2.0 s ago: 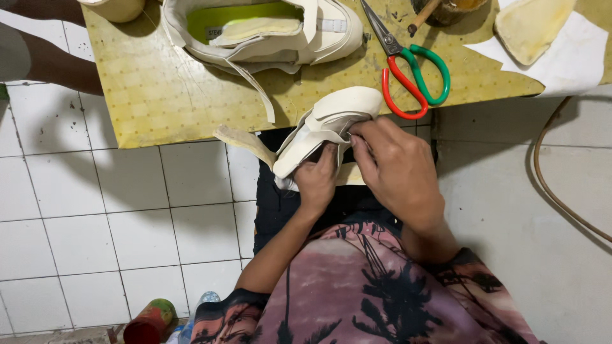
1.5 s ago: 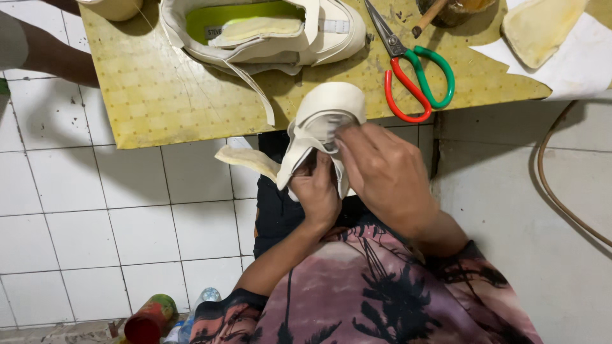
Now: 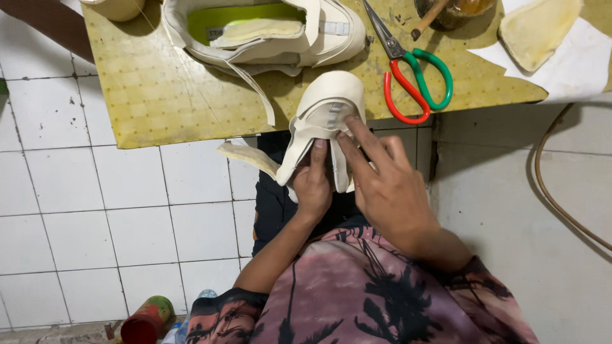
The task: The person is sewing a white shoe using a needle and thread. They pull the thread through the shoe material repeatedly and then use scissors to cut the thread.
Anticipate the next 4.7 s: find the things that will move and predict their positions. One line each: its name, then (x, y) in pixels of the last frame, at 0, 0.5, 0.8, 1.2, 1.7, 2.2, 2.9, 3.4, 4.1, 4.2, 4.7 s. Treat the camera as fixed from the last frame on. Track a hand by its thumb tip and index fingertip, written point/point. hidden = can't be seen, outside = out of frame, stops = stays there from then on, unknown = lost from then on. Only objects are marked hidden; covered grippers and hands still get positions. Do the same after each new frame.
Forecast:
needle with thread: hidden (337, 150) (352, 145) (364, 132) (342, 135) (342, 142) (342, 150) (344, 148) hidden hidden hidden
left hand: (320, 142)/(319, 129) (307, 158)/(309, 173) (314, 151)/(321, 144) (326, 148)/(331, 141) (327, 142)/(332, 141) (322, 144)/(327, 133) (328, 148)/(330, 141) (329, 145)/(330, 137) (326, 138)/(331, 134) (335, 135)/(332, 135) (333, 133)/(332, 146)
right hand: (360, 166)/(337, 137) (349, 157)/(346, 151) (357, 157)/(362, 154) (376, 140)/(371, 135) (348, 135)/(343, 128) (363, 143)/(360, 124) (361, 165)/(346, 153) (363, 157)/(348, 146) (368, 131)/(354, 135) (361, 133)/(347, 130) (350, 149)/(335, 149)

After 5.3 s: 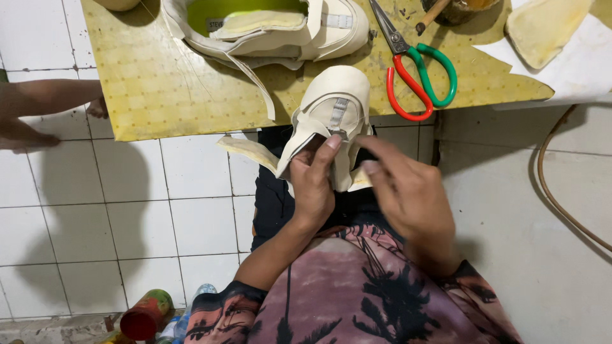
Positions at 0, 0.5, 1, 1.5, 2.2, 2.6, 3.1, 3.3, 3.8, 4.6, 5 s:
left hand: (340, 130)/(336, 136) (332, 137)/(330, 127) (336, 128)/(333, 132) (338, 129)/(333, 133) (349, 136)/(342, 134) (352, 134)/(336, 132) (325, 176)/(328, 171) (344, 154)/(340, 144) (311, 159)/(317, 150) (342, 134)/(339, 136) (332, 136)/(333, 126)
right hand: (367, 166)/(355, 142) (364, 172)/(359, 132) (349, 145)/(339, 132) (350, 145)/(338, 134) (358, 144)/(346, 136) (355, 140)/(346, 135) (359, 136)/(351, 133) (362, 137)/(353, 136) (368, 135)/(359, 136) (365, 136)/(359, 141) (361, 136)/(358, 139)

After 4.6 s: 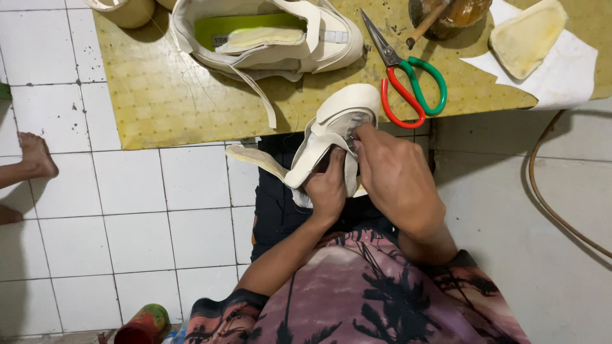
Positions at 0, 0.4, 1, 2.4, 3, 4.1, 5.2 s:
left hand: (340, 141)/(337, 142) (330, 143)/(332, 134) (335, 144)/(336, 134) (329, 152)/(333, 134) (309, 153)/(316, 142) (336, 146)/(339, 143) (332, 148)/(337, 140)
right hand: (362, 141)/(357, 146) (358, 141)/(355, 144) (371, 147)/(370, 149) (374, 141)/(367, 132) (362, 148)/(363, 147) (373, 147)/(359, 156) (373, 160)/(371, 165)

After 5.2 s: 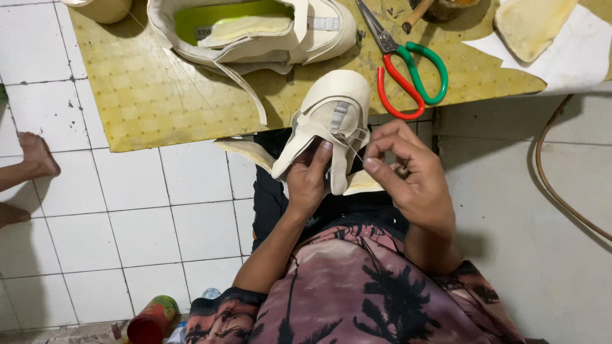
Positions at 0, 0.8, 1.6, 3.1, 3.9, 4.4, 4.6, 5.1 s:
scissors with red and green handles: (397, 55) (397, 55) (397, 55) (397, 55) (396, 58) (428, 84) (409, 197) (349, 200)
needle with thread: (356, 153) (356, 124) hidden (357, 161) hidden hidden hidden hidden
left hand: (325, 143)/(330, 134) (328, 143)/(332, 135) (324, 141)/(328, 131) (325, 156)/(332, 156) (320, 149)/(319, 130) (321, 149)/(318, 133) (321, 149)/(319, 134) (320, 148)/(324, 141)
right hand: (367, 157)/(365, 161) (363, 123)/(358, 116) (366, 154)/(367, 155) (377, 167)/(365, 172) (403, 86)/(414, 51) (429, 129)/(436, 78) (424, 265)/(402, 184) (326, 233)/(351, 182)

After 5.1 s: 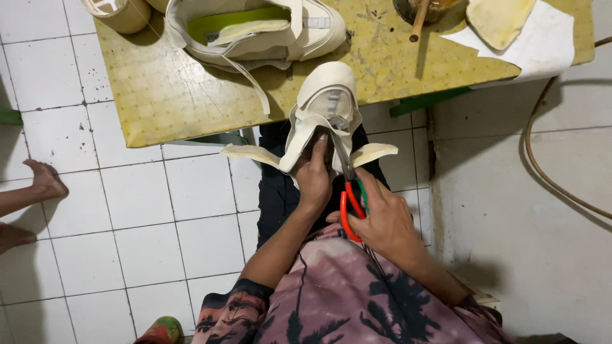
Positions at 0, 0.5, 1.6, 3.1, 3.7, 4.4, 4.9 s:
white strap sneaker: (323, 112) (323, 113) (313, 118) (308, 125) (313, 129) (319, 119) (315, 121)
scissors with red and green handles: (349, 180) (349, 169) (360, 164) (353, 162) (361, 164) (378, 77) (354, 33)
left hand: (320, 135)/(323, 129) (318, 140)/(319, 131) (324, 145)/(307, 129) (299, 147)/(306, 143) (304, 152)/(309, 146) (331, 143)/(327, 129) (311, 139)/(317, 134)
right hand: (329, 212)/(350, 164) (334, 192)/(355, 158) (370, 173)/(347, 176) (369, 162)/(341, 175) (382, 171)/(350, 179) (372, 104)/(379, 55) (362, 61)/(359, 34)

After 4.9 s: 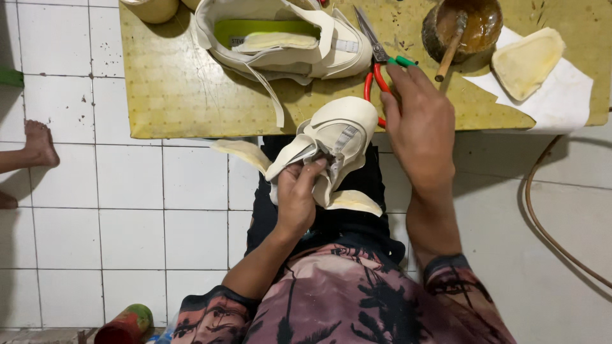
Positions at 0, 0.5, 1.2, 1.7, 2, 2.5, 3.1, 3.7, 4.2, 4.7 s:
white strap sneaker: (330, 143) (327, 135) (329, 134) (329, 136) (331, 139) (333, 138) (329, 138) (332, 149) (336, 167) (343, 150)
left hand: (323, 160)/(330, 156) (336, 157)/(337, 156) (341, 139)/(340, 134) (350, 134)/(349, 139) (353, 139)/(354, 142) (351, 136)/(353, 140) (350, 129)/(351, 130) (364, 147)/(361, 143) (369, 173)/(375, 156) (378, 172)/(363, 141)
right hand: (388, 94)/(389, 67) (338, 130)/(353, 106) (350, 127)/(357, 106) (353, 127)/(357, 107) (368, 124)/(377, 97) (361, 154)/(357, 139) (362, 140)/(353, 133) (374, 145)/(364, 142) (388, 158)/(381, 160) (374, 135)/(370, 130)

